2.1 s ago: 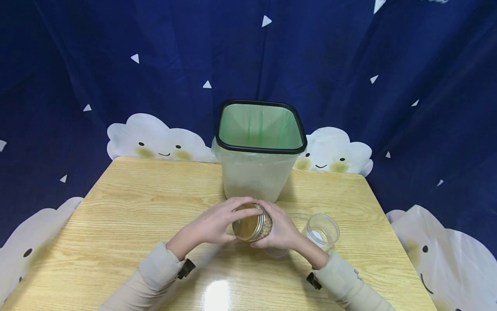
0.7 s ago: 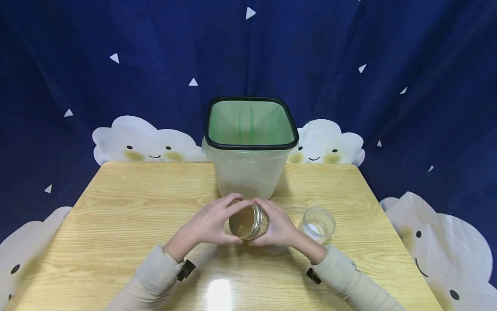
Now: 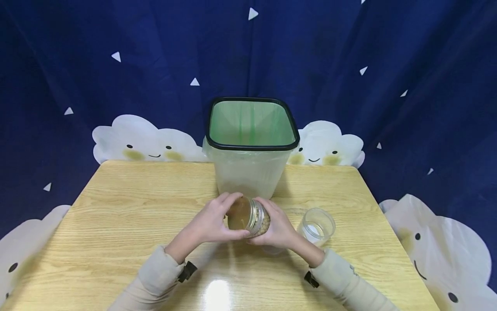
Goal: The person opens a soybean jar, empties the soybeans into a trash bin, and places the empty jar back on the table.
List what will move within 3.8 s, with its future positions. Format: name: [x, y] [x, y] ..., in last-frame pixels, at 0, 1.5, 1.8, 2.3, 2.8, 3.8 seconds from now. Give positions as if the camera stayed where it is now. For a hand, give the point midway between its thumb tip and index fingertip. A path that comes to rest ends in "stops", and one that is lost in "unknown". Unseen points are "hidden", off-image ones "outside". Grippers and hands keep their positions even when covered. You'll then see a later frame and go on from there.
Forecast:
round metal jar lid: [242, 216] [206, 232] [206, 236] [203, 238] stops
left hand: [248, 214] [211, 232] [211, 235] [209, 216] [207, 187] [214, 135]
right hand: [252, 220] [263, 218] [264, 218] [268, 216] stops

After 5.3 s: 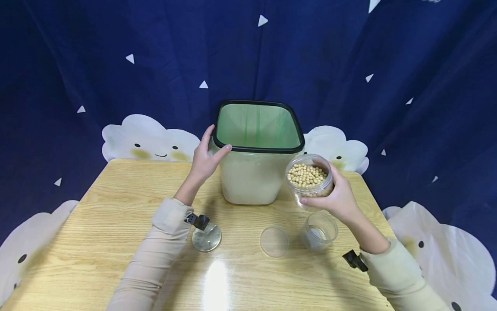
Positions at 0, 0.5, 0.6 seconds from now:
clear plastic soybean jar: [309, 180] [321, 152] [322, 145]
right hand: [309, 179] [320, 150] [322, 143]

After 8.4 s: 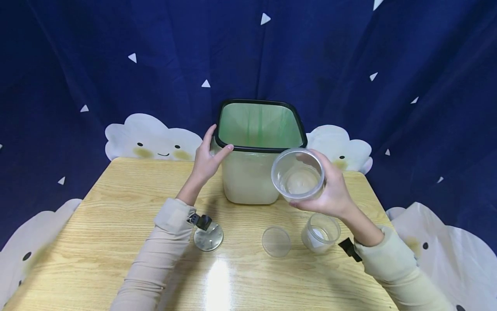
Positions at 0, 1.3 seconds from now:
clear plastic soybean jar: [299, 176] [267, 206]
right hand: [298, 175] [270, 206]

